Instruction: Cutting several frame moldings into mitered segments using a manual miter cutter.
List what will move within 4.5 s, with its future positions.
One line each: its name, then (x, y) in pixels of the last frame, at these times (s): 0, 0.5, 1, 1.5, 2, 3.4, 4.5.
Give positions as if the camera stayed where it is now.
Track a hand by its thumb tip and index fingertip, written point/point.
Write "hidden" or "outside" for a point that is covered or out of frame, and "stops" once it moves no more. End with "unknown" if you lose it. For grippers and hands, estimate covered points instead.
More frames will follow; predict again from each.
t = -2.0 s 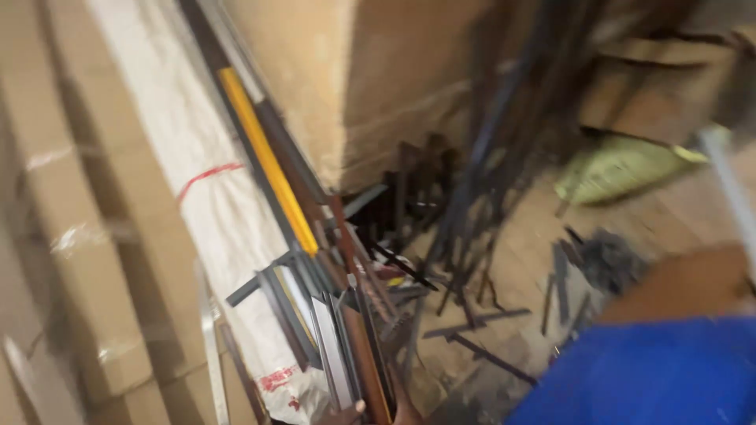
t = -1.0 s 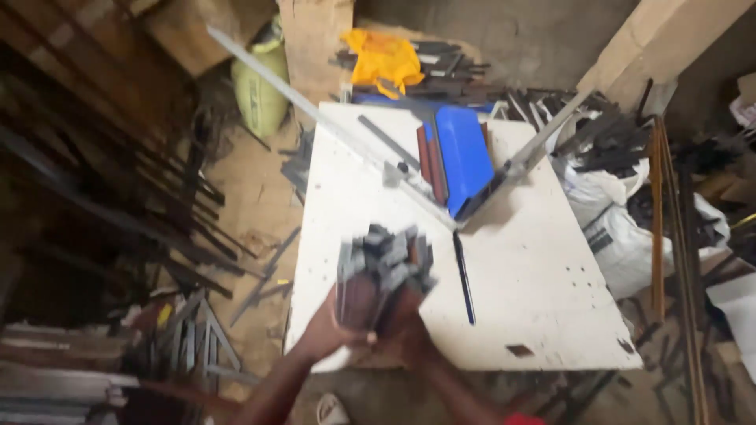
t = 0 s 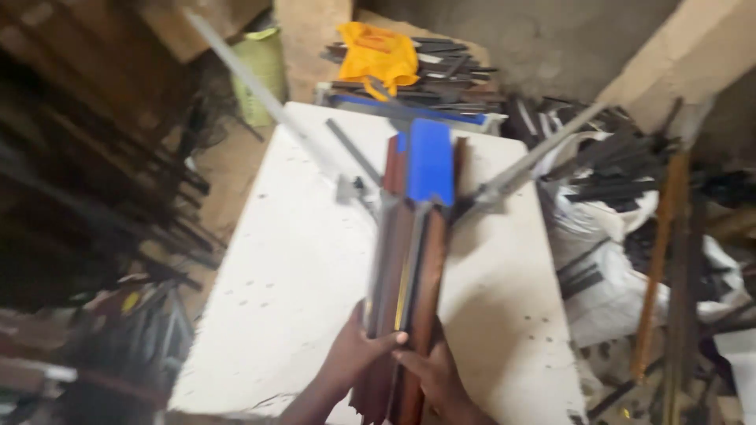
bundle of dark frame moldings: (404, 309) (491, 337) (503, 355) (506, 356) (513, 357) stops
brown molding strip: hidden hidden (499, 277) (490, 274) (495, 266) (431, 268) (428, 249)
left hand: (401, 331)/(374, 295) (501, 310)/(472, 296) (473, 308)/(469, 283) (465, 304)/(455, 299) (459, 288)/(456, 292) (322, 326)/(322, 315) (268, 322)/(272, 315)
right hand: (402, 350)/(410, 312) (490, 341)/(488, 364) (521, 385)/(521, 407) (526, 398)/outside (561, 380)/(561, 399) (418, 277)/(433, 258) (417, 267)/(435, 253)

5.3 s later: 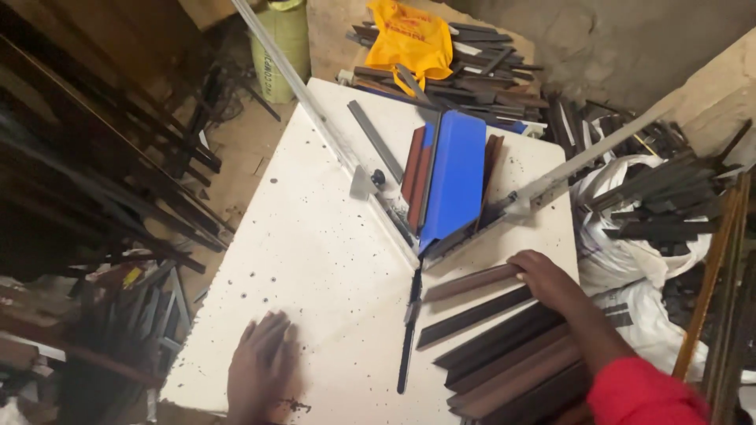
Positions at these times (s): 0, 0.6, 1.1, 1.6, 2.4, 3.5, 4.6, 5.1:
brown molding strip: (472, 283) (394, 267) (394, 265) (393, 259) (383, 240) (302, 312) stops
brown and black molding strip: (475, 316) (475, 316) (475, 316) (475, 316) (475, 301) (486, 272) (456, 256) (455, 252)
white sliding miter cutter table: (396, 269) (382, 276) (382, 276) (390, 271) (384, 259) (395, 279) (393, 268) (389, 273)
left hand: (287, 340)/(288, 326) (388, 273)/(375, 245) (382, 259)/(376, 233) (387, 262)/(369, 218) (382, 253)/(365, 207) (313, 314)/(305, 289) stops
right hand: (519, 278)/(508, 264) (478, 316)/(479, 299) (574, 375)/(582, 351) (576, 363)/(578, 349) (513, 310)/(505, 294) (492, 260)/(489, 265) (445, 280)/(461, 252) (443, 273)/(461, 257)

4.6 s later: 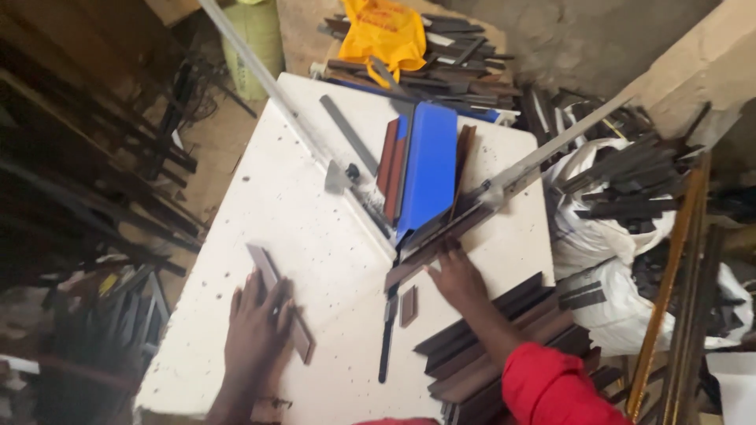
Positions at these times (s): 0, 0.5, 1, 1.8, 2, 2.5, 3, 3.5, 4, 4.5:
brown and black molding strip: (439, 246) (438, 248) (440, 253) (431, 268) (365, 278) (366, 263) (368, 248) (364, 234) (326, 264) (264, 352)
brown and black molding strip: hidden hidden hidden hidden hidden (455, 320) (455, 320) (455, 320) (475, 329) (425, 292)
white sliding miter cutter table: (372, 260) (368, 266) (366, 269) (365, 277) (365, 277) (365, 277) (363, 264) (365, 246) (373, 272) (369, 272)
left hand: (290, 305)/(282, 279) (289, 305)/(281, 281) (288, 308)/(279, 283) (307, 314)/(308, 295) (364, 295)/(355, 271) (361, 265)/(359, 236) (371, 261)/(348, 213) (367, 242)/(352, 201) (343, 267)/(326, 240) (275, 347)/(271, 322)
right hand: (427, 269)/(441, 242) (425, 263)/(442, 246) (485, 271)/(473, 247) (480, 287)/(474, 272) (431, 300)/(427, 280) (541, 345)/(538, 330) (548, 336)/(545, 318) (552, 341)/(547, 325) (507, 312)/(490, 297) (460, 279)/(453, 267)

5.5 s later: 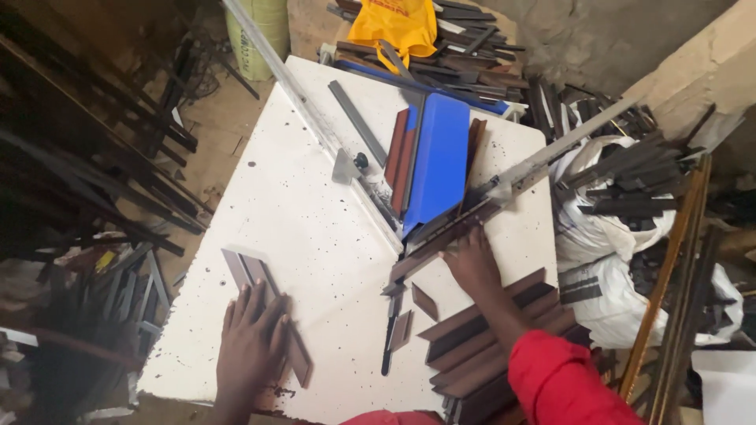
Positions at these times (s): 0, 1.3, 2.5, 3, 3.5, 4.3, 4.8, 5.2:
brown and black molding strip: (443, 240) (451, 272) (391, 247) (385, 250) (384, 241) (378, 218) (349, 223) (277, 315)
brown and black molding strip: hidden hidden (487, 307) (487, 307) (487, 307) (487, 307) (492, 306) (490, 324)
white sliding miter cutter table: (378, 254) (377, 262) (380, 260) (380, 260) (382, 255) (377, 236) (384, 244) (380, 262)
left hand: (284, 318)/(282, 293) (281, 321)/(279, 297) (350, 229)/(337, 208) (379, 253)/(375, 224) (364, 249)/(369, 212) (377, 234)/(363, 192) (374, 239)/(354, 201) (287, 328)/(287, 302)
right hand: (442, 256)/(459, 229) (487, 263)/(482, 245) (534, 351)/(531, 339) (553, 348)/(539, 333) (544, 358)/(544, 338) (559, 348)/(553, 337) (513, 301)/(500, 283) (511, 318)/(501, 306)

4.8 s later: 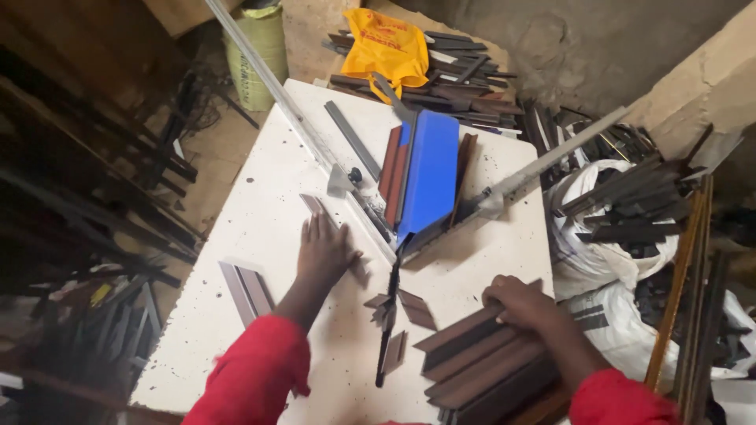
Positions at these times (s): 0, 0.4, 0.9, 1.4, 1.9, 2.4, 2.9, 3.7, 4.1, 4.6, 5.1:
brown and black molding strip: (337, 242) (266, 332) stops
brown and black molding strip: (476, 319) (474, 336) (419, 279) (434, 261) (440, 268) (428, 276) (433, 265) (435, 258) (449, 286) (370, 297) (366, 274)
white sliding miter cutter table: (372, 262) (369, 280) (369, 280) (369, 280) (369, 280) (369, 280) (369, 280) (366, 276) (368, 284) (363, 290) (363, 290)
left hand: (362, 257)/(342, 221) (276, 347)/(277, 321) (270, 344)/(272, 321) (263, 347)/(267, 322) (266, 346)/(271, 321) (262, 346)/(267, 324) (263, 345)/(267, 322) (264, 343)/(269, 319) (264, 345)/(269, 322) (348, 321)/(341, 297) (351, 266)/(350, 239)
right hand: (501, 316)/(488, 299) (499, 333)/(489, 321) (428, 291)/(430, 277) (439, 278)/(447, 256) (468, 285)/(464, 263) (423, 274)/(435, 270) (431, 286)/(435, 266) (422, 279)/(436, 253) (470, 291)/(465, 274) (412, 318)/(415, 294) (506, 377)/(509, 357)

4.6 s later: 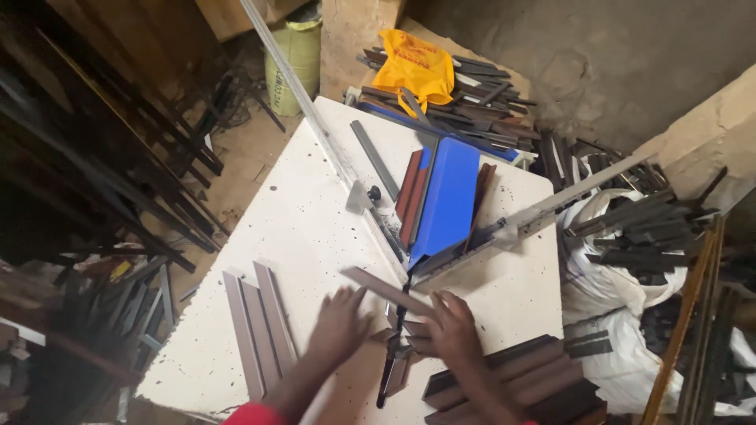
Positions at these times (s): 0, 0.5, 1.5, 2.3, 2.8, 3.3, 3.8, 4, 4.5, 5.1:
brown and black molding strip: (392, 294) (388, 272) (381, 254) (300, 323) (302, 329) stops
dark brown molding strip: hidden (486, 357) (486, 357) (497, 366) (500, 375) (498, 374) (492, 369) (541, 272) (452, 272) (462, 272)
left hand: (367, 316)/(362, 292) (372, 264)/(373, 237) (380, 263)/(363, 216) (312, 323)/(308, 292) (301, 325)/(298, 302) (301, 327)/(300, 305) (301, 325)/(299, 304) (299, 327)/(298, 304) stops
right hand: (431, 320)/(435, 296) (521, 390)/(525, 369) (532, 383)/(535, 364) (531, 375)/(514, 354) (536, 372)/(522, 349) (531, 364)/(524, 348) (523, 367)/(520, 344) (544, 297)/(536, 292) (449, 281)/(461, 269) (449, 294)/(456, 278)

